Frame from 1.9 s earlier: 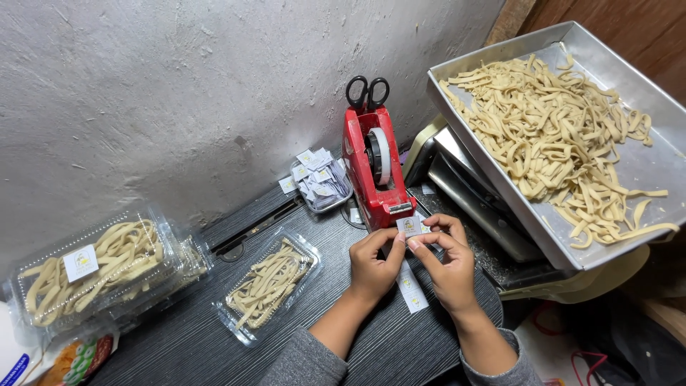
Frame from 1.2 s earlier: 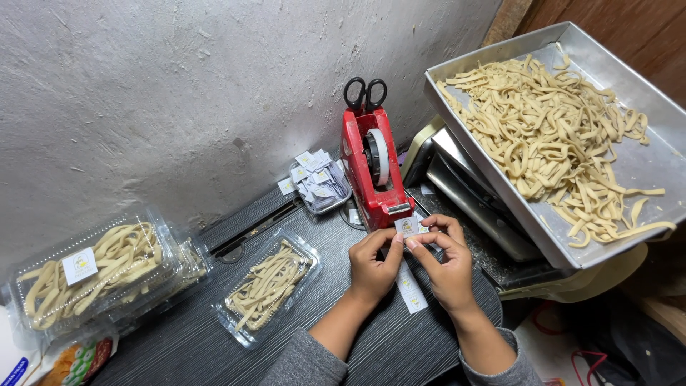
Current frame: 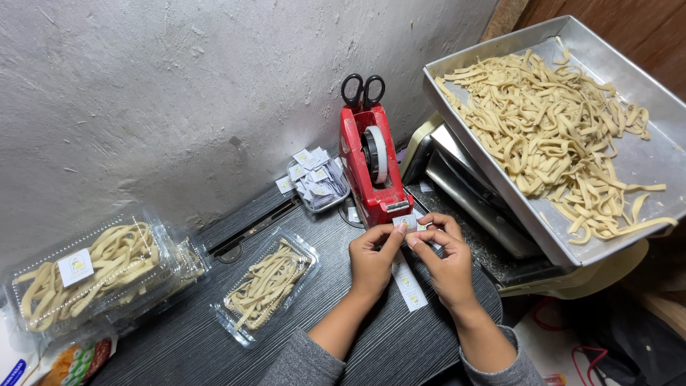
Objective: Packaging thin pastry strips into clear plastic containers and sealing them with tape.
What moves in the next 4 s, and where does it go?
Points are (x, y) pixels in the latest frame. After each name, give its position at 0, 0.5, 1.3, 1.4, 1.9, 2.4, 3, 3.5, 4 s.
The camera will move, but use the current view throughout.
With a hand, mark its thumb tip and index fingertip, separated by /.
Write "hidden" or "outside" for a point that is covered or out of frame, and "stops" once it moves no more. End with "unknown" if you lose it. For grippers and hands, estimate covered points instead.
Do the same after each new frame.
small white logo sticker: (404, 224) (405, 224) (406, 225) (406, 223) (403, 221) (400, 218) (400, 233) (276, 265) (270, 278)
left hand: (402, 227)/(408, 230) (405, 223)/(408, 227) (405, 229)/(406, 239) (404, 228)/(405, 238) (404, 227)/(406, 239) (403, 225)/(405, 234) (396, 236)/(395, 246) (267, 318)/(254, 306) (255, 318)/(231, 281)
right hand: (409, 241)/(409, 239) (419, 235)/(408, 234) (418, 226)/(412, 221) (407, 223)/(404, 218) (405, 212)/(405, 218) (399, 209)/(402, 222) (407, 229)/(409, 230) (283, 258)/(286, 258) (278, 275)/(282, 275)

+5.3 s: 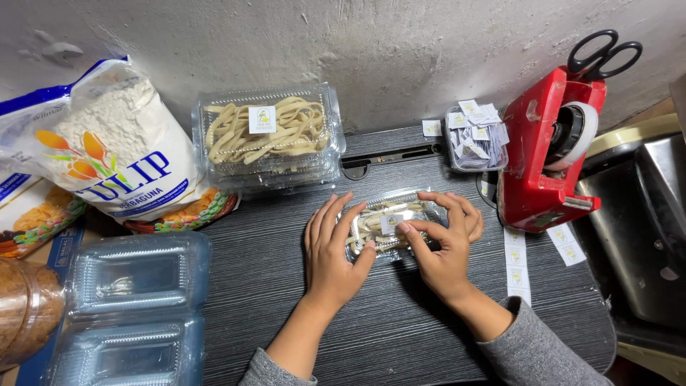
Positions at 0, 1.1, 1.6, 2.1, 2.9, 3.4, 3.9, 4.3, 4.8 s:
small white logo sticker: (392, 223) (388, 219) (390, 220) (387, 217) (383, 220) (379, 225) (377, 226) (374, 227) (372, 227)
left hand: (371, 247)/(364, 205) (384, 251)/(383, 227) (389, 251)/(388, 240) (391, 253)/(386, 233) (389, 254)/(389, 242) stops
right hand: (402, 224)/(403, 226) (395, 222)/(401, 221) (394, 222)/(401, 222) (394, 222)/(402, 220) (389, 233)/(385, 211) (387, 238)/(381, 219) (386, 240)/(382, 220) (381, 243)/(380, 222) (381, 243)/(373, 218)

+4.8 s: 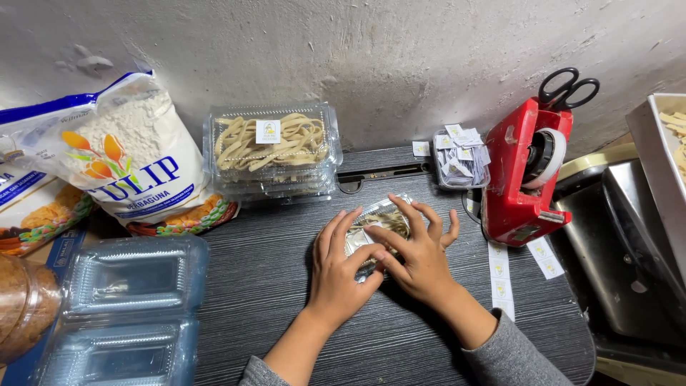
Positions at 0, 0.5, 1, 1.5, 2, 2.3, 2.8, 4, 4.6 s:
clear container filled with pastry strips: (377, 232) (378, 232) (378, 234) (377, 233) (377, 229) (374, 228) (376, 223) (393, 222) (389, 211)
small white logo sticker: (366, 236) (373, 233) (374, 233) (371, 233) (374, 229) (375, 222) (376, 220) (404, 213) (390, 215)
left hand: (380, 264)/(382, 251) (380, 262)/(379, 252) (381, 262)/(375, 252) (381, 263)/(380, 249) (379, 258)/(380, 248) (370, 248)/(363, 239) (333, 231)/(309, 196) (369, 270)/(351, 211) (376, 245)/(372, 237)
right hand: (374, 251)/(367, 228) (386, 241)/(377, 225) (388, 251)/(379, 221) (376, 253)/(373, 222) (382, 242)/(379, 218) (379, 243)/(396, 194) (419, 219)/(416, 200) (431, 206)/(400, 205) (414, 228)/(430, 195)

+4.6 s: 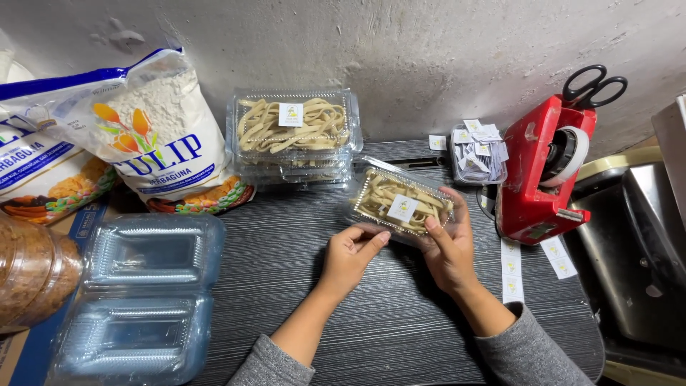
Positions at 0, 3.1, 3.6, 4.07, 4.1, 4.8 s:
clear container filled with pastry strips: (402, 204) (285, 94) stops
small white logo sticker: (403, 208) (282, 79) stops
right hand: (429, 220)/(446, 188) (363, 212)/(376, 183) (366, 213)/(370, 192) (364, 215)/(366, 198) (364, 216)/(365, 199) (358, 220)/(359, 204)

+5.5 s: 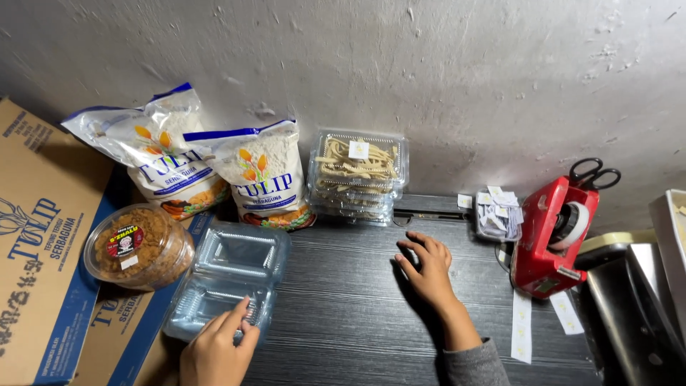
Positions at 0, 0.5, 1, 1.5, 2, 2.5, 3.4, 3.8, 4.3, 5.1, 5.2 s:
clear plastic clamshell container: (227, 281) (279, 291) (383, 289) (453, 267) (478, 263) (486, 262) (477, 266) stops
left hand: (240, 326)/(248, 301) (223, 354)/(240, 337) (418, 268)/(422, 272) (446, 259)/(486, 265) (437, 256)/(492, 257) (463, 266)/(492, 257) (467, 279)/(483, 260) stops
right hand: (396, 258)/(397, 244) (398, 258)/(400, 243) (508, 352)/(470, 295) (462, 315)/(461, 291) outside outside outside outside outside outside outside

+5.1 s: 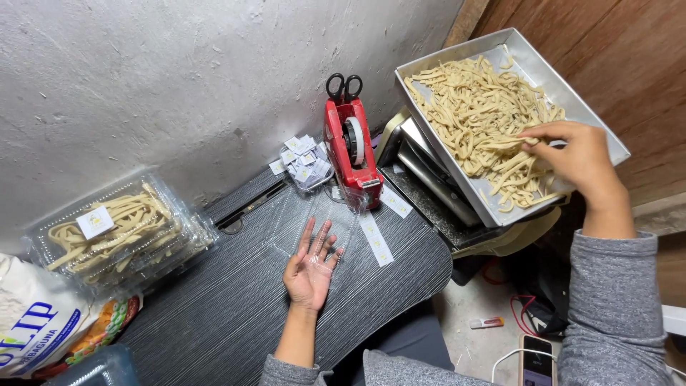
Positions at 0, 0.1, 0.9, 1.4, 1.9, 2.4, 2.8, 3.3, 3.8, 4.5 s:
clear plastic clamshell container: (308, 229) (308, 229) (277, 229) (286, 221) (278, 222) (270, 218) (265, 226) stops
handful of pastry strips: (514, 148) (534, 141) (309, 220) (297, 228) (303, 229) (296, 228) (290, 239) (292, 236) (287, 240) (289, 241)
left hand: (302, 251)/(313, 220) (303, 251)/(312, 220) (299, 253)/(287, 223) (281, 255)/(284, 234) (264, 243)/(275, 219) (268, 241)/(242, 227) (269, 251)/(261, 236) (275, 241)/(275, 239) (286, 244)/(280, 235) (283, 245)/(276, 242)
right hand: (523, 147)/(525, 134) (541, 134)/(545, 119) (315, 212)/(306, 200) (300, 214)/(302, 207) (320, 212)/(326, 187) (333, 244)/(336, 239) (323, 215)/(319, 209) (306, 212)/(308, 215) (294, 219)/(293, 213) (300, 218)/(294, 213)

